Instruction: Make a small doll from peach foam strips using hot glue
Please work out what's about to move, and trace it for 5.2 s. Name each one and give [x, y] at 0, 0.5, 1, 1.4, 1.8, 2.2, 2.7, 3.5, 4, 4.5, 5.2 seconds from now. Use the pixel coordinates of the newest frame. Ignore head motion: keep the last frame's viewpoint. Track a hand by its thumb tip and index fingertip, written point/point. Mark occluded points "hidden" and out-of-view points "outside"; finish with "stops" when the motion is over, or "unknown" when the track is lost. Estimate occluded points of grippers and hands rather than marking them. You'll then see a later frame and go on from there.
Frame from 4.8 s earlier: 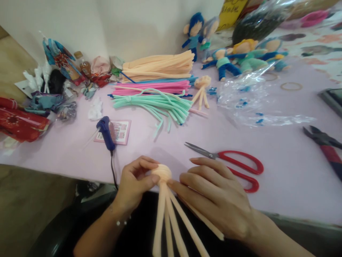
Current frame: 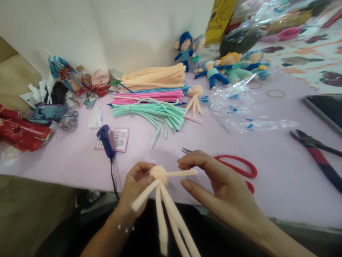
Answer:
peach foam strip doll: [161, 187] [173, 192] [160, 182] [171, 192] [159, 186] [169, 180] [168, 182] [178, 191] [179, 191] [181, 195] [174, 186]
left hand: [157, 174]/[152, 169] [165, 190]/[158, 174] [160, 174]/[157, 171] [168, 187]/[158, 172] [162, 180]/[157, 170] [168, 175]/[171, 180] [173, 194]/[167, 178] [178, 202]/[174, 189] [177, 199]/[168, 182] [179, 204]/[171, 183] [174, 191]/[170, 180]
right hand: [183, 174]/[180, 164] [173, 177]/[174, 182] [177, 175]/[173, 176] [175, 182]/[178, 182] [175, 179]/[177, 178] [179, 177]/[177, 180] [177, 177]/[176, 184] [179, 180]/[179, 191] [177, 177]/[178, 188] [175, 175]/[179, 186] [174, 179]/[178, 186]

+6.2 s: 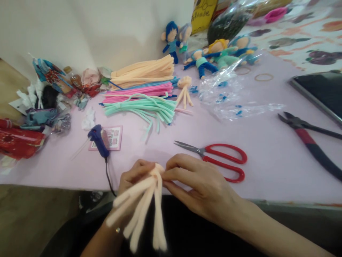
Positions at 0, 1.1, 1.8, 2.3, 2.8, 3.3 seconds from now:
peach foam strip doll: [152, 184] [131, 187] [134, 190] [135, 204] [131, 198] [127, 193]
left hand: [155, 175]/[156, 165] [127, 178]/[126, 165] [130, 183]/[127, 172] [136, 198]/[138, 183] [134, 190]/[134, 175] [126, 188]/[128, 174]
right hand: [165, 174]/[159, 181] [153, 182]/[148, 190] [140, 189]/[142, 191] [139, 182]/[153, 192] [132, 188]/[131, 191] [128, 169]/[130, 179]

